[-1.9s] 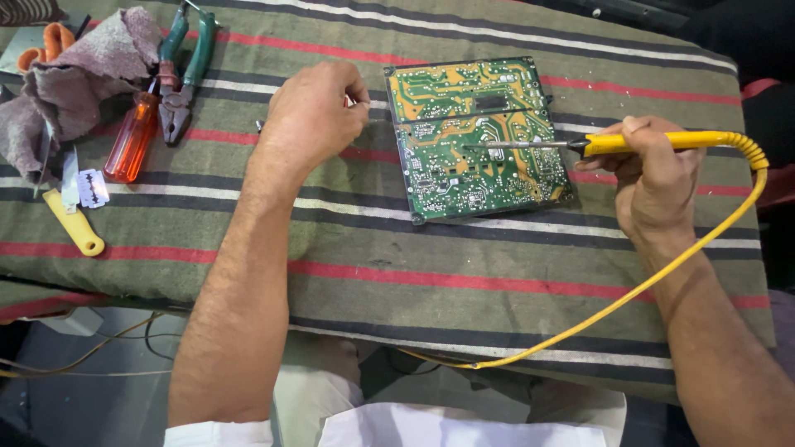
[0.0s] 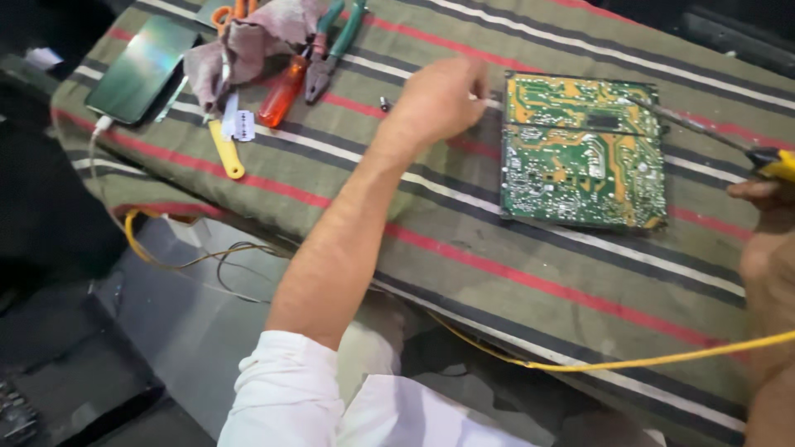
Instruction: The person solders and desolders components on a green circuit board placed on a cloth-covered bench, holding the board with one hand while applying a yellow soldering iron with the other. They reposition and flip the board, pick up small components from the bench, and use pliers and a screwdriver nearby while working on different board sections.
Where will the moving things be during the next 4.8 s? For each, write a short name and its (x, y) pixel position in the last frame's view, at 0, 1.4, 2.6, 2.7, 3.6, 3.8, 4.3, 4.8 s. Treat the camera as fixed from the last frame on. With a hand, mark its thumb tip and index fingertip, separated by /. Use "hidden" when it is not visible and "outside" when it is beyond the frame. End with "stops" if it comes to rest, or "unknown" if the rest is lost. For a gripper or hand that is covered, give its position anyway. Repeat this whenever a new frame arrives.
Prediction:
yellow soldering iron: hidden (773, 178) (737, 172) (738, 171) (732, 174) (732, 175) outside (750, 242)
small black capacitor: hidden (452, 57) (686, 153) (686, 155) (681, 167) (682, 165) (620, 86) (621, 76)
left hand: (480, 93)/(476, 89) (466, 69)/(458, 56) (700, 173)/(726, 147) (699, 173)/(725, 149) (691, 179)/(708, 162) (688, 176)/(705, 160) (638, 96)/(650, 77) (634, 85)/(647, 64)

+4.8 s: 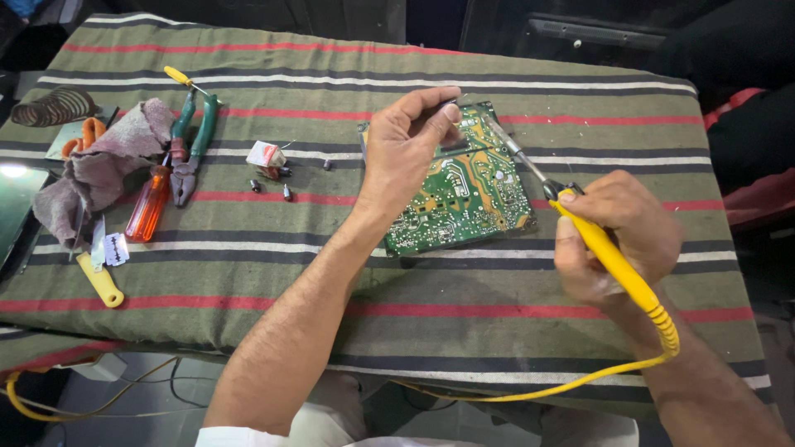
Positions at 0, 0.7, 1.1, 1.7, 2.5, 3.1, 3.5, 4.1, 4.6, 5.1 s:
green and brown circuit board: (450, 180) (450, 180) (450, 180) (450, 180) (450, 180) (450, 180) (450, 180) (450, 180) (410, 187) (422, 164)
yellow soldering iron: (575, 221) (571, 220) (569, 219) (569, 219) (571, 215) (571, 211) (575, 203) (510, 199) (468, 207) (500, 197)
left hand: (453, 112)/(457, 92) (456, 112)/(458, 94) (456, 113)/(460, 93) (452, 111)/(456, 93) (458, 113)/(462, 95) (456, 112)/(460, 95) (442, 99)/(452, 93) (378, 97)/(384, 97) (406, 108)/(406, 101) (360, 60)/(360, 61)
right hand: (570, 213)/(571, 202) (566, 211)/(565, 200) (564, 211)/(563, 201) (564, 213)/(563, 201) (564, 207)/(562, 196) (567, 203)/(563, 192) (572, 194)/(573, 180) (471, 229)/(480, 194) (432, 258)/(445, 208) (483, 218)/(474, 190)

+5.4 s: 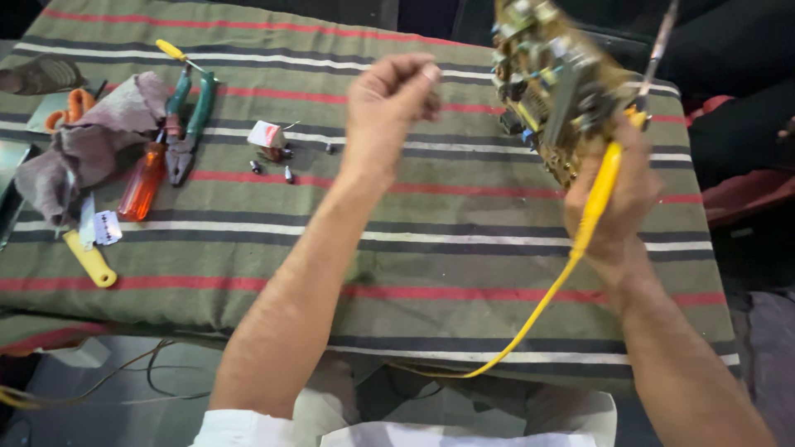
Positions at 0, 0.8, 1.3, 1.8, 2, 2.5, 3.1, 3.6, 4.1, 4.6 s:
green and brown circuit board: (559, 87) (576, 94) (568, 105) stops
yellow soldering iron: (617, 147) (649, 140) (648, 140) (650, 143) (651, 143) (651, 145) (650, 145) (647, 145) stops
small black capacitor: hidden (516, 98) (526, 107) (526, 109) (526, 109) (534, 116) (533, 121) (533, 119) (531, 113) (532, 112)
left hand: (431, 74)/(433, 66) (523, 104)/(529, 86) (529, 114)/(536, 96) (523, 115)/(535, 94) (523, 117)/(535, 97) (530, 124)/(538, 105) (533, 131)/(539, 109) (532, 129)/(537, 108) (530, 122)/(536, 101) (533, 121)/(539, 99)
right hand: (598, 138)/(610, 120) (630, 122)/(638, 123) (630, 123)/(633, 119) (630, 126)/(632, 124) (632, 126)/(634, 124) (631, 129)/(637, 120) (629, 128)/(632, 126) (627, 127)/(629, 123) (625, 130)/(631, 123) (623, 133)/(627, 128)

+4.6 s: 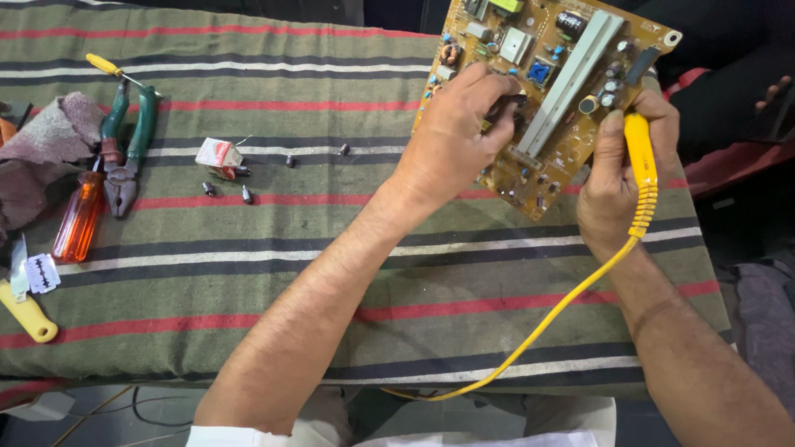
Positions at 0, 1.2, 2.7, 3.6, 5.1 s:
green and brown circuit board: (545, 94) (546, 91) (517, 115) stops
yellow soldering iron: (637, 132) (640, 126) (621, 119) (620, 119) (604, 119)
left hand: (513, 110)/(518, 85) (508, 110)/(517, 82) (496, 108)/(502, 91) (497, 113)/(503, 99) (495, 115)/(502, 100)
right hand: (613, 117)/(617, 110) (617, 109)/(623, 99) (596, 106)/(599, 90) (595, 106)/(596, 91) (590, 110)/(612, 79)

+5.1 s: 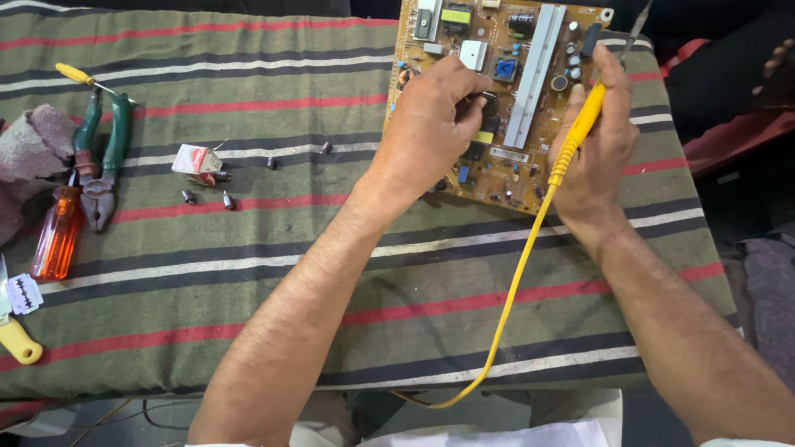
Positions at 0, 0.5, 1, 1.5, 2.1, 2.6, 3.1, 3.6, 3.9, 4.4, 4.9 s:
yellow soldering iron: (595, 99) (599, 95) (599, 95) (605, 94) (609, 97) (606, 99) (607, 99) (608, 100) (608, 102) stops
right hand: (580, 90)/(601, 56) (581, 92)/(591, 64) (578, 91)/(588, 65) (585, 95)/(598, 66) (589, 101)/(600, 71) (587, 102)/(597, 74) (587, 101)/(597, 74) (588, 102)/(600, 73) (587, 105)/(599, 76) (586, 103)/(599, 74) (580, 105)/(596, 81)

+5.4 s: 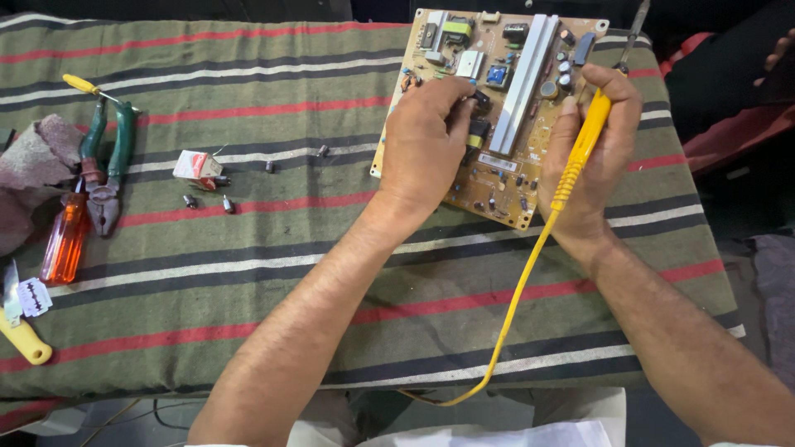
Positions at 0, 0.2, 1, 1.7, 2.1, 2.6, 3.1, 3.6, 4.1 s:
green and brown circuit board: (489, 114) (491, 113) (490, 113) (489, 108) (437, 79) (403, 161) (399, 171) (390, 171) (387, 171)
yellow soldering iron: (600, 106) (601, 106) (602, 105) (600, 102) (553, 79) (462, 151) (455, 153) (443, 129) (440, 124)
left hand: (468, 102)/(469, 87) (470, 109)/(474, 90) (518, 148)/(476, 95) (510, 125)/(482, 116) (408, 70)/(425, 79) (335, 153)/(381, 145) (333, 148)/(377, 144) (340, 165)/(381, 152) (343, 168)/(371, 155)
right hand: (573, 109)/(587, 82) (572, 109)/(587, 82) (573, 111)/(589, 83) (551, 114)/(586, 81) (486, 108)/(521, 72) (423, 174)/(438, 147) (427, 167)/(432, 150) (406, 155)/(418, 125) (399, 156)/(415, 121)

